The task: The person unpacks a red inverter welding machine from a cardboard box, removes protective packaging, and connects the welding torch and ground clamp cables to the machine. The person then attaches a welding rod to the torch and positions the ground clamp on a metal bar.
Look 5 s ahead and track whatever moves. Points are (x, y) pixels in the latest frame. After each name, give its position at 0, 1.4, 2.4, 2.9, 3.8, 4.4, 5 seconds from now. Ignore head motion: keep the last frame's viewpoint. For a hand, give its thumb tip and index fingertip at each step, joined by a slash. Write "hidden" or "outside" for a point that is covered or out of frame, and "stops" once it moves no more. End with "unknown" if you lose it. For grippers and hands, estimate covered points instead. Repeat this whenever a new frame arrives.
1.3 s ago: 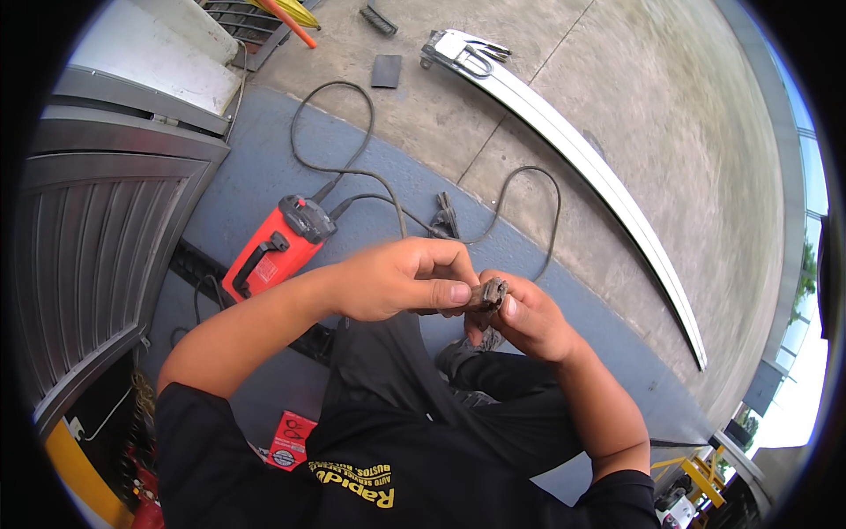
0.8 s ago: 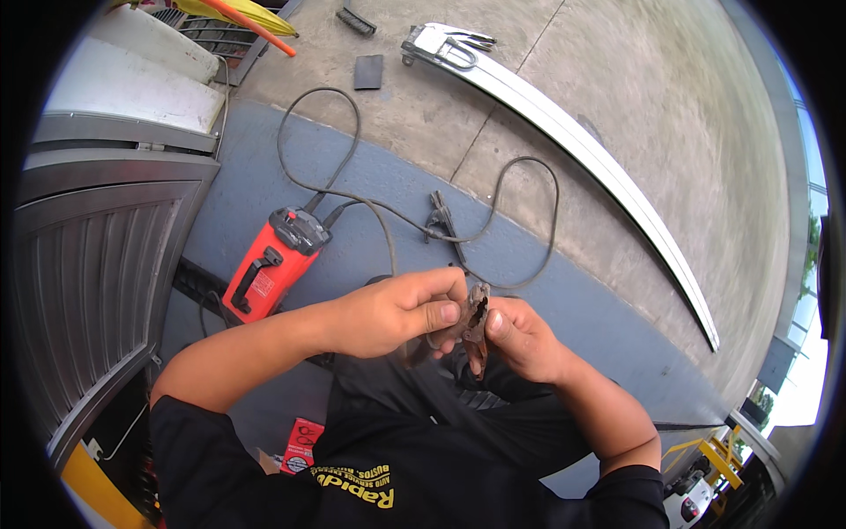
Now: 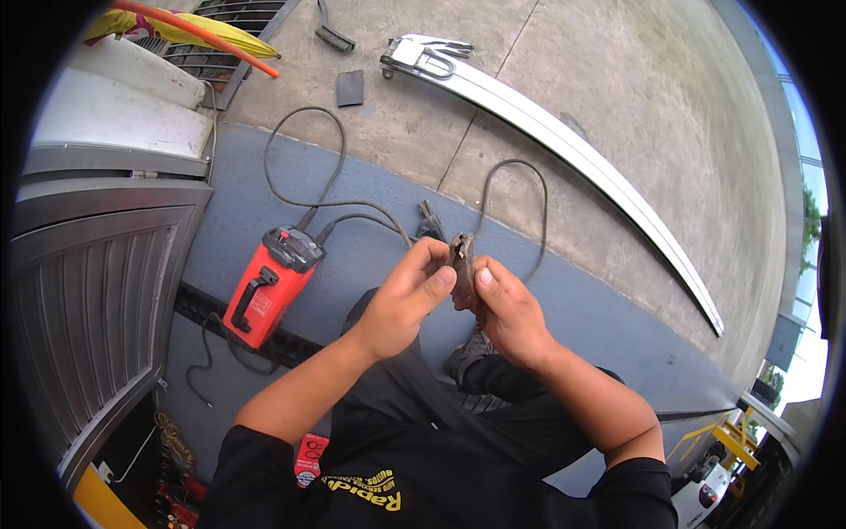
copper ground clamp with black cable: (463, 275) (441, 258) (407, 164) (423, 179) (391, 185) (389, 181) (384, 169)
left hand: (452, 272)/(463, 266) (452, 258)/(452, 244) (420, 180)/(425, 141) (420, 194)/(425, 151) (385, 176)/(388, 163) (388, 197)/(381, 142) (361, 182)/(394, 183)
right hand: (482, 266)/(462, 288) (453, 288)/(440, 271) (473, 258)/(469, 247) (466, 212)/(467, 191) (395, 203)/(406, 182) (385, 198)/(400, 179) (407, 172)/(406, 165)

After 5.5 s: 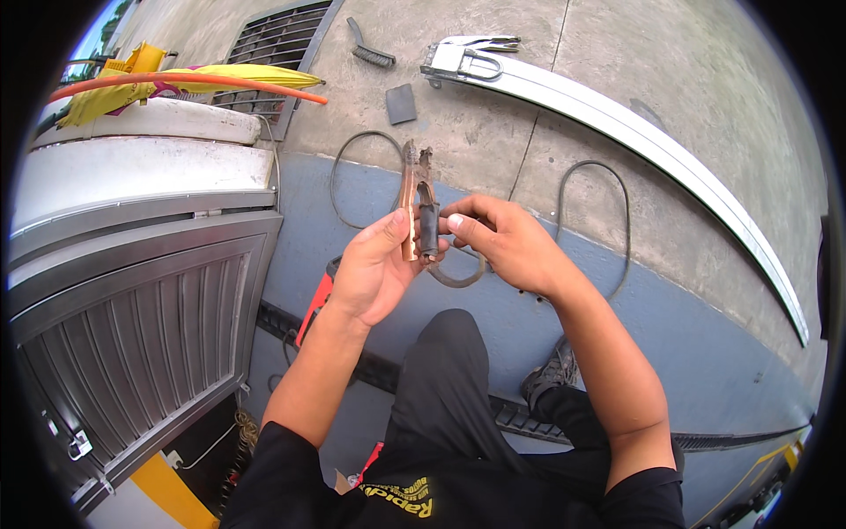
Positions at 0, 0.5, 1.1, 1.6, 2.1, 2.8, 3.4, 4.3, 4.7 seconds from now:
copper ground clamp with black cable: (419, 201) (420, 197) (431, 213) (425, 204) (365, 66) (445, 105) (421, 100) (412, 95) (405, 86)
left hand: (393, 207)/(429, 209) (398, 208)/(439, 201) (406, 228)/(447, 215) (412, 215)/(443, 206) (377, 75)/(363, 82) (450, 107)/(446, 110) (425, 107)/(424, 110) (412, 99)/(415, 99) (410, 74)/(410, 87)
right hand: (454, 220)/(449, 218) (454, 221)/(451, 217) (455, 224)/(448, 219) (466, 218)/(460, 211) (545, 214)/(554, 206) (547, 219)/(554, 215) stops

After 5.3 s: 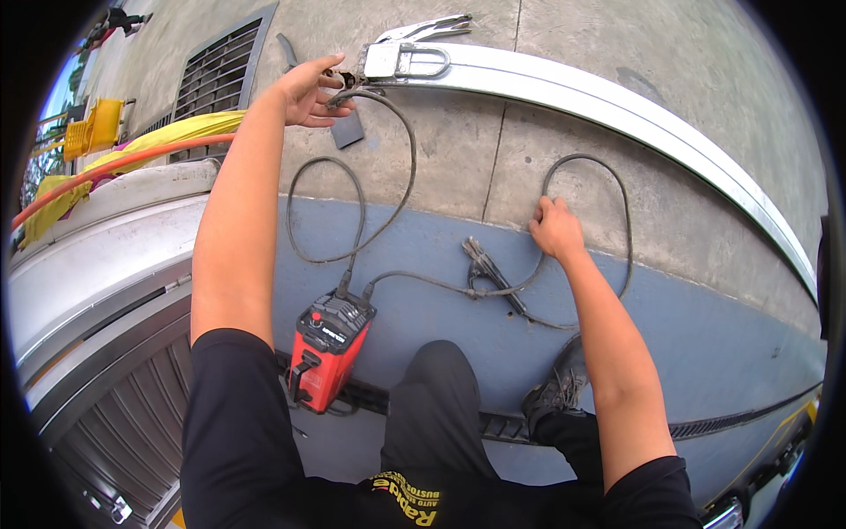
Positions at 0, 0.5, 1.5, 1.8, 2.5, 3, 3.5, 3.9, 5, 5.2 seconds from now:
copper ground clamp with black cable: (338, 83) (341, 81) (354, 73) (356, 74) (336, 76) (333, 80) (336, 75) (334, 80) stops
left hand: (343, 56)/(340, 86) (347, 57)/(335, 78) (365, 47)/(343, 55) (369, 87)/(360, 48) (342, 109)/(328, 52) (325, 103)/(321, 66) (337, 99)/(335, 53) (334, 115)/(303, 69) (314, 71)/(307, 80) (308, 70)/(302, 82)

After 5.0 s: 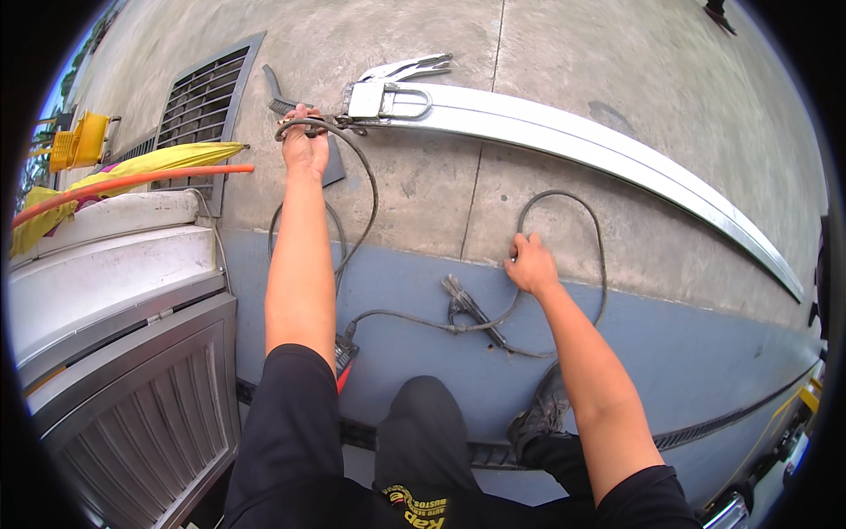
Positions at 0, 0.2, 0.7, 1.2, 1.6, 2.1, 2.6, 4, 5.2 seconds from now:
left hand: (299, 107)/(292, 116) (294, 106)/(287, 117) (307, 93)/(299, 101) (312, 102)/(302, 99) (325, 174)/(312, 167) (384, 446)/(385, 427) (367, 474)/(362, 464) (387, 436)/(363, 432) outside
right hand: (510, 262)/(515, 251) (510, 262)/(517, 251) (507, 265)/(516, 254) (508, 264)/(516, 253) (506, 263)/(513, 251) (536, 271)/(537, 251) (538, 453)/(533, 396) (481, 342)/(488, 298) outside

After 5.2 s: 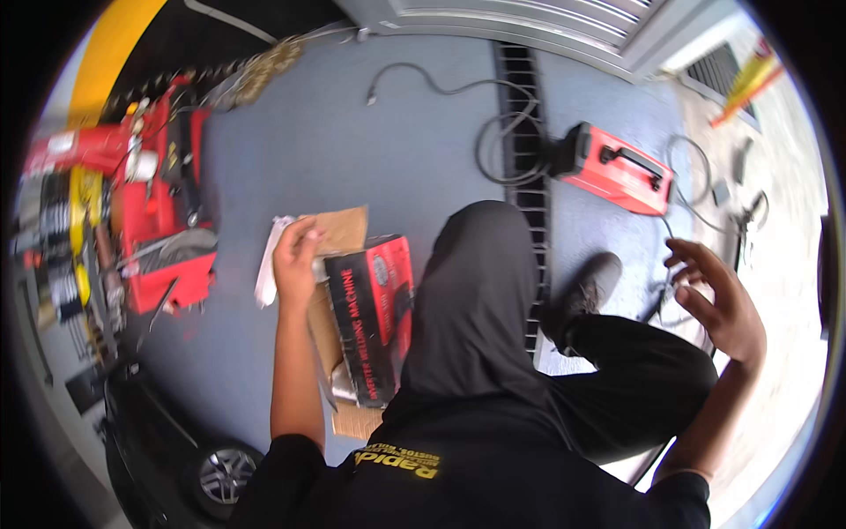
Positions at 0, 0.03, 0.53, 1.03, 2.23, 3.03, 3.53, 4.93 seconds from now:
white wrapped pack of welding rods: (270, 261) (270, 261) (270, 261) (270, 261) (270, 261) (270, 261) (280, 254) (287, 279)
left hand: (312, 232)/(313, 221) (309, 238)/(310, 227) (323, 296)/(322, 288) (366, 335)/(359, 316) (345, 320)/(327, 301) (282, 280)/(277, 276) (290, 263)/(272, 255) (327, 243)/(320, 234)
right hand: (675, 293)/(670, 244) (672, 291)/(667, 244) (644, 266)/(630, 226) (640, 256)/(625, 220) (645, 261)/(637, 235) (655, 232)/(645, 206) (652, 257)/(648, 263) (639, 265)/(638, 258)

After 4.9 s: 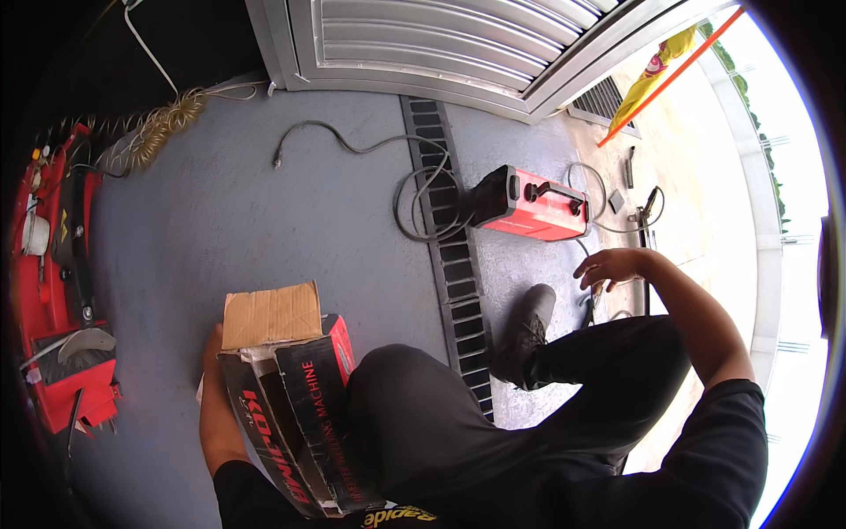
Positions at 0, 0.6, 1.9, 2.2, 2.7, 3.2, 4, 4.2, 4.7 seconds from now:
white wrapped pack of welding rods: (201, 389) hidden (353, 349) (415, 252) (478, 237) (531, 388) (459, 371) (442, 361) (457, 295)
left hand: (236, 342)/(226, 333) (237, 358)/(222, 350) (384, 385)/(320, 344) (333, 359)/(326, 314) (437, 362)/(396, 246) (640, 445)/(618, 399) (667, 378)/(674, 359) unknown
right hand: (584, 283)/(576, 279) (592, 290)/(588, 284) (339, 343)/(330, 310) (436, 192)/(412, 191) (483, 297)/(470, 220) (484, 433)/(452, 389) (480, 432)/(430, 367) (472, 424)/(421, 353) (463, 358)/(435, 286)

